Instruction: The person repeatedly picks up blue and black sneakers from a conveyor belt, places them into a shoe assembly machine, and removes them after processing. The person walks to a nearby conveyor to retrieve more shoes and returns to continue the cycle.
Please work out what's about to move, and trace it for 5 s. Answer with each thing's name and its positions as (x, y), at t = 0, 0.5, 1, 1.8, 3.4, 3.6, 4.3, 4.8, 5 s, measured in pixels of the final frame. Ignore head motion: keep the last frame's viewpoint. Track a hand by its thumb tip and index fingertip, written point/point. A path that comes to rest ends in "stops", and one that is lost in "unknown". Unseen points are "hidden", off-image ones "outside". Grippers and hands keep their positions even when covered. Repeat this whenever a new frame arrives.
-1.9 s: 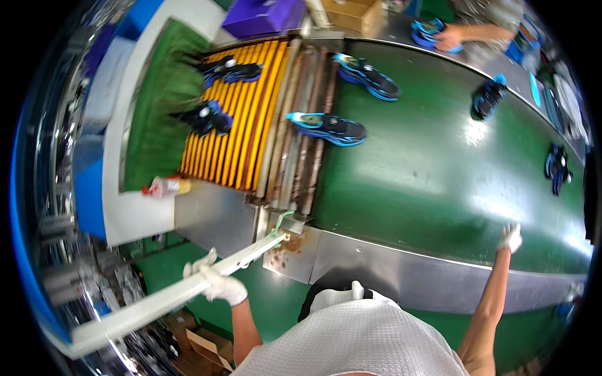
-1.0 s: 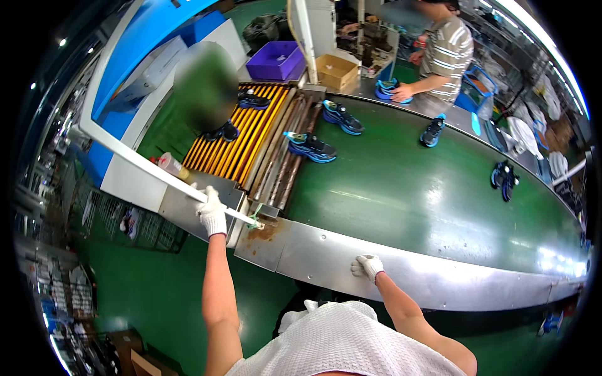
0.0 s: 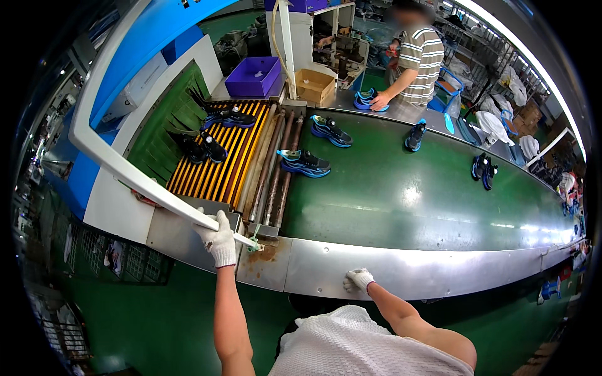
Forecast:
left hand: (222, 211)/(201, 209) (237, 273)/(215, 262) outside outside (89, 319)/(92, 321) (72, 302)/(74, 304) (66, 278)/(68, 280) (55, 259)/(56, 262) (51, 249)/(52, 251)
right hand: (347, 272)/(348, 278) (340, 273)/(345, 275) (279, 308)/(283, 308) (167, 308)/(168, 307) (76, 263)/(76, 262) (84, 267)/(85, 266) (62, 234)/(64, 233) stops

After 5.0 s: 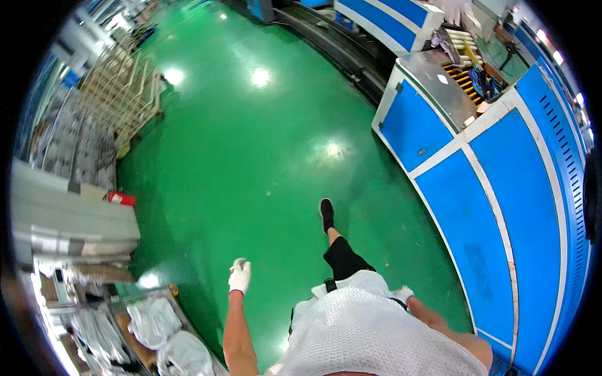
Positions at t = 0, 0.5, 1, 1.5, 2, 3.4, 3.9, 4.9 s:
left hand: (249, 263)/(245, 261) (254, 208)/(251, 211) (215, 107)/(213, 113) (225, 69)/(223, 77) (233, 50)/(231, 56) outside outside outside
right hand: (389, 296)/(390, 293) (340, 110)/(345, 109) (334, 125)/(338, 128) (310, 58)/(312, 61) (294, 36)/(298, 39) outside outside outside

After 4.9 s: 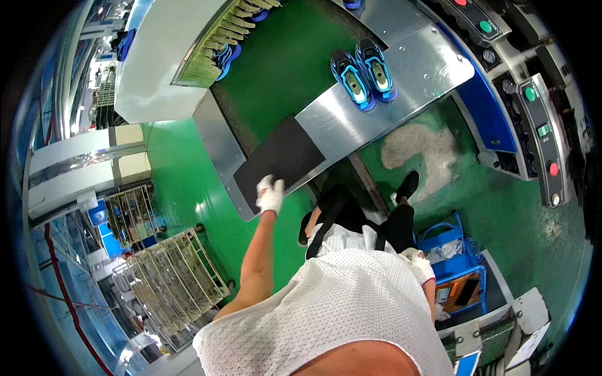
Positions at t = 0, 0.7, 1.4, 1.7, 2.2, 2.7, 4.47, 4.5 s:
blue and black sneaker: (224, 61) (224, 61) (224, 61) (227, 67) (269, 67) (517, 43) hidden hidden
left hand: (278, 188)/(268, 183) (328, 187)/(323, 173) (226, 70)/(216, 74) (217, 70)/(211, 74) (255, 70)/(252, 68) (539, 105)/(552, 99) (465, 69)/(448, 47) (459, 72)/(440, 50)
right hand: (401, 257)/(404, 258) (450, 221)/(450, 220) (474, 212)/(479, 210) (475, 201)/(481, 203) (427, 123)/(441, 121) (510, 88)/(521, 78) unknown

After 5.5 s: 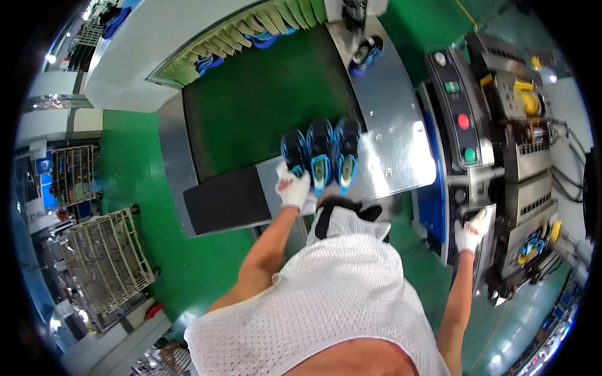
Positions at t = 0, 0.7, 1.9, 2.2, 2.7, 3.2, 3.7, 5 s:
blue and black sneaker: (263, 39) (274, 39) (473, 194) (495, 238) (524, 180) (520, 124) (526, 134) hidden
blue and black sneaker: (209, 64) (209, 64) (209, 64) (209, 64) (209, 64) (209, 64) (209, 64) (221, 65)
left hand: (308, 171)/(288, 160) (282, 30)/(272, 18) (484, 153)/(484, 154) (512, 207)/(513, 192) (430, 173)/(430, 151) (378, 130)/(369, 113) (372, 142)/(361, 126) (217, 61)/(204, 56)
right hand: (463, 224)/(487, 211) (407, 248)/(426, 243) (476, 241)/(466, 222) (490, 275)/(490, 255) (527, 195)/(524, 188) (521, 111)/(521, 116) (529, 114)/(528, 116) (418, 238)/(434, 232)

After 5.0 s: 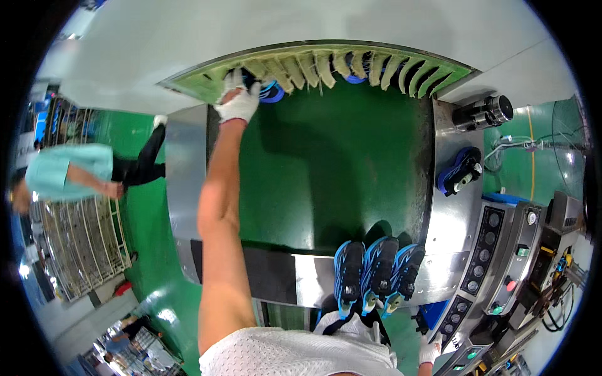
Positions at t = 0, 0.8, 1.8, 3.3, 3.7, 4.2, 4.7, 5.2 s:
blue and black sneaker: (506, 369) (506, 369) (506, 369) (506, 369) (501, 347) (500, 364) (453, 335) (428, 280)
blue and black sneaker: (261, 90) (447, 301) outside outside outside outside (500, 342) (499, 346)
left hand: (257, 86)/(238, 71) (427, 313)/(435, 310) (464, 371)/(478, 364) (492, 374)/(505, 360) (495, 350)/(505, 339) (500, 360)/(502, 357) (433, 340)/(437, 319) (412, 288)/(404, 272)
right hand: (423, 337)/(438, 332) (416, 317)/(438, 299) outside outside outside outside (501, 338)/(498, 341) (505, 337)/(500, 340)

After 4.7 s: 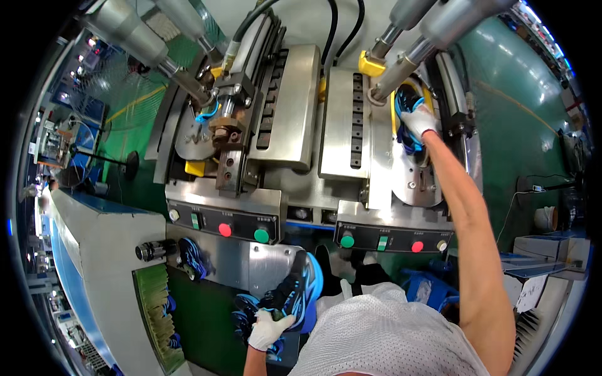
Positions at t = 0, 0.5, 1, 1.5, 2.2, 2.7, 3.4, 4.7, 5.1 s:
blue and black sneaker: (296, 291) (259, 295) (254, 303) (262, 286) (397, 336) (491, 355) hidden hidden hidden
blue and black sneaker: (409, 115) (421, 109) (426, 105) stops
blue and black sneaker: (249, 305) (249, 305) (249, 305) (255, 309) (374, 322) (517, 321) hidden hidden hidden
blue and black sneaker: (169, 305) (169, 305) (169, 305) (169, 305) (169, 305) (169, 305) (169, 305) (233, 325) (259, 300)
left hand: (292, 316)/(274, 307) (277, 300)/(261, 305) (281, 307)/(264, 309) (283, 316)/(263, 314) (365, 342)/(356, 316) (500, 325)/(512, 304) (334, 309)/(328, 302) (224, 338)/(216, 334) (221, 329)/(191, 313)
right hand: (404, 114)/(416, 110) (405, 102)/(414, 106) (347, 243)/(329, 222) (284, 306)/(285, 292) (399, 343)/(404, 333) (487, 355)/(485, 360) (432, 299)/(437, 284) (294, 312)/(293, 298) (272, 323)/(260, 304)

